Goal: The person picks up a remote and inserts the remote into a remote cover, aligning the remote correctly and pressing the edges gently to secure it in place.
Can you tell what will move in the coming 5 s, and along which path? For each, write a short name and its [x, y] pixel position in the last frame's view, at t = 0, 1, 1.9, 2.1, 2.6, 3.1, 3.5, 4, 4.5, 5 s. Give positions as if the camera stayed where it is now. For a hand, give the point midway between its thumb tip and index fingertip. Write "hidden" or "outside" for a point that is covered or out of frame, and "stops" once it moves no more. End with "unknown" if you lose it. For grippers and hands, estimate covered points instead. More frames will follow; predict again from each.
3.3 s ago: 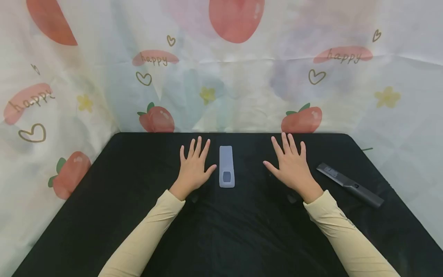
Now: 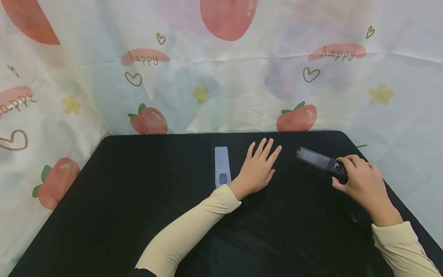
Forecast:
black remote control: [334, 167] [282, 164] [271, 164] [270, 165] [256, 168] [242, 168] [241, 174] [240, 190] stops
left hand: [284, 158] [282, 159] [258, 151] [256, 151] [249, 153] [236, 155] [227, 153] [225, 169] [228, 172] [230, 171]
right hand: [343, 170] [295, 161] [289, 171] [284, 169] [268, 171] [256, 177] [254, 182] [253, 195] [252, 197] [252, 193]

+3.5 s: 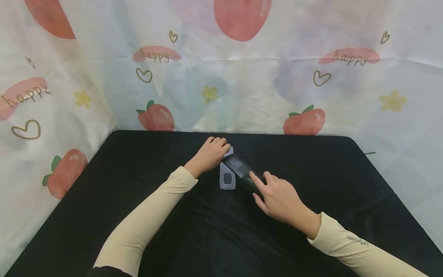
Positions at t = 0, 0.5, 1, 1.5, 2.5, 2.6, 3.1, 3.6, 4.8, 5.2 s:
black remote control: [247, 175] [246, 191] [247, 194] [246, 191] [246, 192] [246, 192] [245, 193] [242, 196] [243, 193] [249, 180]
translucent silicone remote cover: [227, 168] [227, 168] [227, 168] [228, 166] [227, 166] [227, 166] [223, 168] [223, 167] [222, 167] [216, 161]
left hand: [234, 153] [230, 169] [233, 172] [235, 171] [230, 173] [230, 173] [233, 177] [236, 178] [238, 176] [240, 171]
right hand: [260, 183] [259, 197] [258, 199] [257, 195] [256, 194] [255, 194] [255, 195] [250, 198] [251, 195] [260, 186]

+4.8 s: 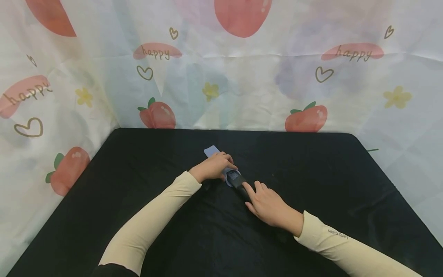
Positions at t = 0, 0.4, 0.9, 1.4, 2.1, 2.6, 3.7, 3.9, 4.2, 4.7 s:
black remote control: [244, 191] [250, 178] [253, 170] [255, 169] [252, 169] [251, 168] [254, 169] [253, 168] [250, 168] [246, 167]
translucent silicone remote cover: [223, 165] [217, 158] [210, 156] [210, 157] stops
left hand: [239, 174] [241, 168] [240, 163] [242, 163] [244, 164] [245, 164] [238, 164] stops
right hand: [252, 192] [262, 183] [270, 172] [269, 171] [264, 172] [264, 172] [273, 171] [272, 171] [269, 171] [263, 169]

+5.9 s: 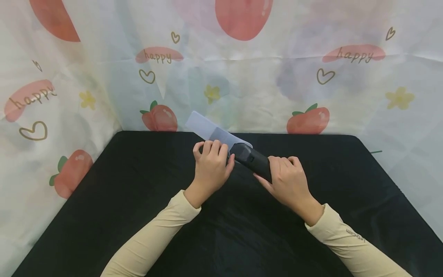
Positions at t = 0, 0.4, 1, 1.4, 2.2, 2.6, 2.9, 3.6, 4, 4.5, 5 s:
black remote control: [246, 156] [243, 156] [240, 157] [241, 158] [242, 173] [243, 177] [243, 177] [241, 170] [245, 164] [240, 166] [243, 164]
translucent silicone remote cover: [219, 138] [218, 138] [215, 139] [216, 141] [215, 166] [215, 172] [214, 171] [215, 163] [223, 152] [219, 156] [223, 152]
left hand: [236, 152] [234, 154] [235, 159] [237, 159] [244, 161] [248, 167] [249, 167] [248, 160] [239, 163] [233, 164] [238, 163]
right hand: [270, 167] [268, 167] [262, 171] [262, 170] [270, 176] [268, 178] [265, 178] [263, 174] [268, 170] [263, 171] [267, 169]

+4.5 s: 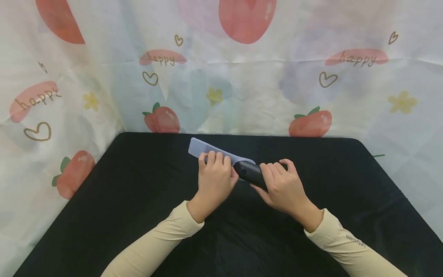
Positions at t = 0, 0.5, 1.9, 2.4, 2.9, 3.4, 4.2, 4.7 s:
black remote control: [242, 168] [245, 166] [242, 160] [240, 161] [239, 188] stops
translucent silicone remote cover: [221, 158] [225, 154] [223, 144] [222, 150] [216, 184] stops
left hand: [235, 166] [240, 165] [242, 172] [243, 174] [248, 177] stops
right hand: [266, 174] [270, 172] [262, 173] [259, 170] [257, 188] [260, 187] stops

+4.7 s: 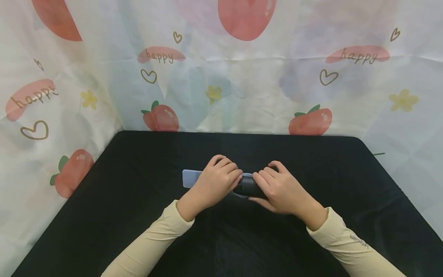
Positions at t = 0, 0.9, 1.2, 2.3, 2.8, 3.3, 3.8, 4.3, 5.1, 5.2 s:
black remote control: [241, 185] [244, 185] [242, 183] [246, 181] [246, 171] [248, 165] [247, 171] [246, 163] [243, 154] [244, 153]
translucent silicone remote cover: [219, 182] [220, 181] [219, 178] [224, 178] [225, 170] [225, 163] [224, 166] [227, 152] [227, 138] [228, 137]
left hand: [248, 175] [237, 179] [240, 177] [229, 173] [225, 164] [228, 156] [227, 161] [228, 146] [238, 156] [237, 155]
right hand: [260, 186] [264, 187] [262, 186] [267, 183] [265, 173] [271, 169] [265, 170] [265, 172] [258, 166] [259, 166]

